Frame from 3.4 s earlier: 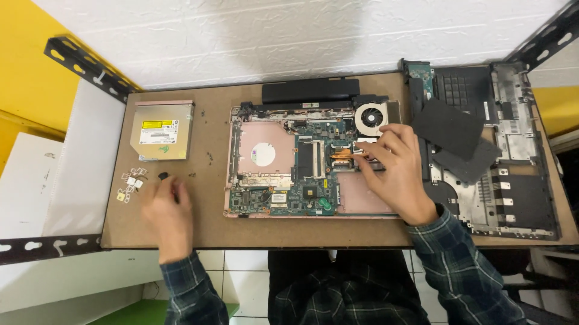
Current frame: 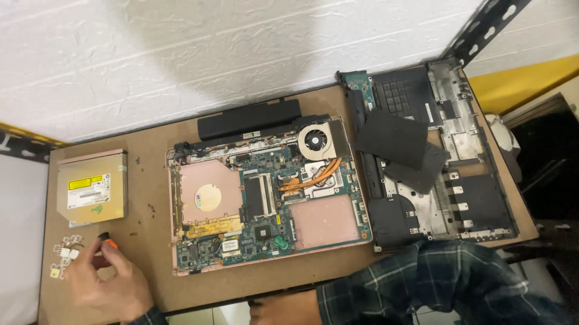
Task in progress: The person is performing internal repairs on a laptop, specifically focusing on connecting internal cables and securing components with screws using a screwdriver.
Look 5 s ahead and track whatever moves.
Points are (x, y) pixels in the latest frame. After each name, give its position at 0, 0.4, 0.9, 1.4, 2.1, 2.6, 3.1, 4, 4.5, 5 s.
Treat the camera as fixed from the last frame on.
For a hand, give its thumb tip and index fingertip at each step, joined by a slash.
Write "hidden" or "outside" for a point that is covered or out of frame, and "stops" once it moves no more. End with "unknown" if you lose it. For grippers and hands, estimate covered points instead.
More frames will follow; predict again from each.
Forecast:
orange and black screwdriver: (112, 248) (113, 248) (123, 258) stops
left hand: (98, 246)/(96, 240) (94, 250)/(86, 244) (227, 249)/(170, 227) (290, 264)/(243, 221) (247, 265)/(219, 224) (119, 237)/(115, 232) (127, 237)/(123, 237) (112, 293)/(120, 288) (104, 295)/(112, 293) (91, 294)/(99, 292)
right hand: outside (309, 140)/(302, 139) (306, 204)/(296, 201) (304, 270)/(297, 265) (257, 262)/(261, 256) (276, 238)/(279, 240) (274, 234)/(275, 236) (134, 256)/(149, 264) (143, 246)/(149, 256) (148, 248)/(152, 245)

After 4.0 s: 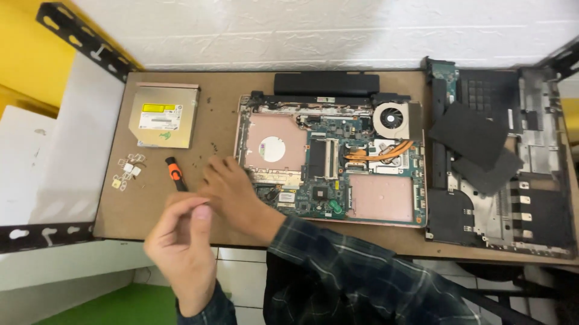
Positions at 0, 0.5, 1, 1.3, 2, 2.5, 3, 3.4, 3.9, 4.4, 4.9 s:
tiny screw: hidden hidden hidden hidden (369, 156) (423, 110) (434, 110) hidden hidden hidden hidden
left hand: (206, 205)/(211, 203) (193, 206)/(197, 207) (184, 201)/(189, 202) (243, 173)/(247, 171) (370, 160)/(374, 157) (422, 113)/(423, 112) (429, 112)/(431, 112) (402, 101)/(400, 100) (411, 104)/(409, 105) (404, 99)/(401, 99) (408, 103)/(405, 106)
right hand: (202, 184)/(213, 196) (204, 180)/(208, 191) (214, 181)/(218, 180) (269, 167)/(267, 164) (372, 158)/(370, 161) (426, 114)/(427, 111) (436, 112)/(440, 110) (430, 116)/(430, 107) (423, 120)/(421, 111) stops

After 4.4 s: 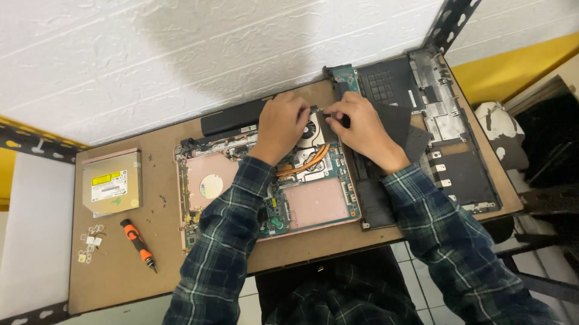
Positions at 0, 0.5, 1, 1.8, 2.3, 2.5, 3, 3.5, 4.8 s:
orange and black screwdriver: (138, 244) (138, 244) (138, 244) (138, 244) (138, 244) (138, 244) (138, 244) (138, 244) (92, 242)
tiny screw: hidden hidden hidden hidden hidden hidden (316, 117) (308, 128) (294, 196)
left hand: (308, 109)/(306, 110) (311, 112)/(309, 116) (309, 113)/(307, 116) (311, 112)/(308, 117) (311, 115)/(309, 116) (310, 112)/(308, 114) (315, 118)/(319, 117) (308, 129)/(310, 127) (87, 240)/(93, 249)
right hand: (330, 120)/(325, 114) (330, 120)/(324, 115) (329, 119)/(323, 118) (328, 120)/(323, 120) (328, 120)/(323, 120) (328, 120)/(323, 120) (318, 120)/(313, 115) (311, 128)/(307, 129) (295, 198)/(295, 194)

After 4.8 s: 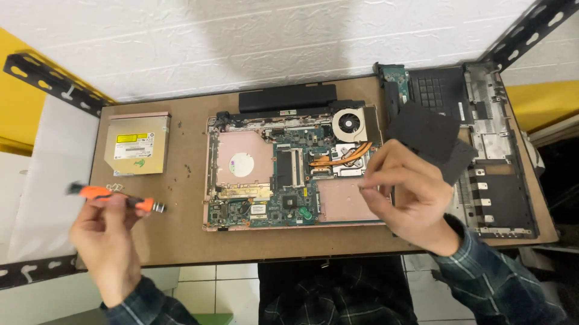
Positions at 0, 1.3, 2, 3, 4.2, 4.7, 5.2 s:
orange and black screwdriver: (120, 199) (278, 244) (280, 245) (283, 244) (303, 93) (345, 67) (354, 75)
tiny screw: (360, 187) (356, 220) (352, 219) (357, 215) hidden hidden hidden
left hand: (116, 196)/(122, 206) (279, 251)/(263, 234) (281, 255)/(261, 238) (290, 248)/(269, 232) (290, 84)/(292, 84) (354, 79)/(342, 66) (359, 88)/(352, 74)
right hand: (362, 189)/(360, 185) (359, 222)/(358, 214) (354, 216)/(355, 210) (358, 215)/(362, 209) (390, 108)/(388, 99) (377, 123)/(374, 109) (375, 124)/(374, 109)

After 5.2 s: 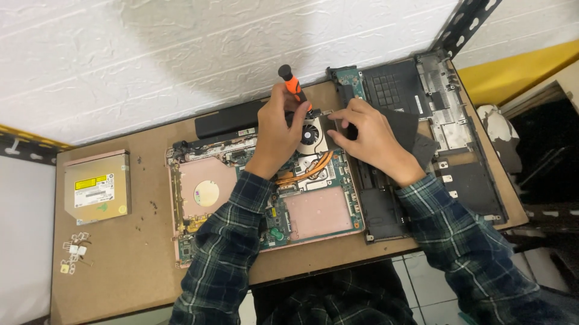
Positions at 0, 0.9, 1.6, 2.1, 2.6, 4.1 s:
left hand: (307, 102)/(298, 89) (307, 102)/(298, 89) (304, 100)/(295, 90) (304, 101)/(296, 90) (306, 102)/(297, 91) (307, 108)/(314, 90)
right hand: (334, 132)/(330, 118) (333, 132)/(329, 117) (333, 132)/(329, 117) (333, 132)/(330, 117) (333, 131)/(330, 117) (302, 94)/(295, 61)

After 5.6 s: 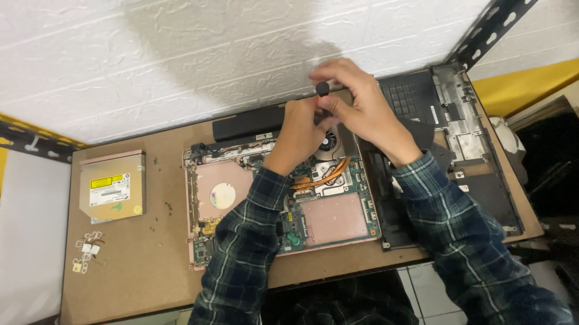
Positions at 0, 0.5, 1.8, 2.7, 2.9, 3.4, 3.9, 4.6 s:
orange and black screwdriver: (322, 103) (325, 99) (323, 100) (325, 98) (309, 89) (300, 84) (287, 83) (224, 137)
left hand: (339, 118)/(333, 113) (339, 112)/(333, 107) (332, 117)/(326, 107) (334, 114)/(334, 102) (326, 105)/(326, 91) (322, 100)/(319, 85) (311, 96)/(306, 83) (253, 154)/(248, 137)
right hand: (317, 98)/(307, 78) (318, 93)/(308, 80) (308, 107)/(323, 82) (311, 104)/(313, 68) (343, 88)/(338, 76) (335, 122)/(331, 114) (343, 136)/(338, 132) (344, 136)/(335, 132)

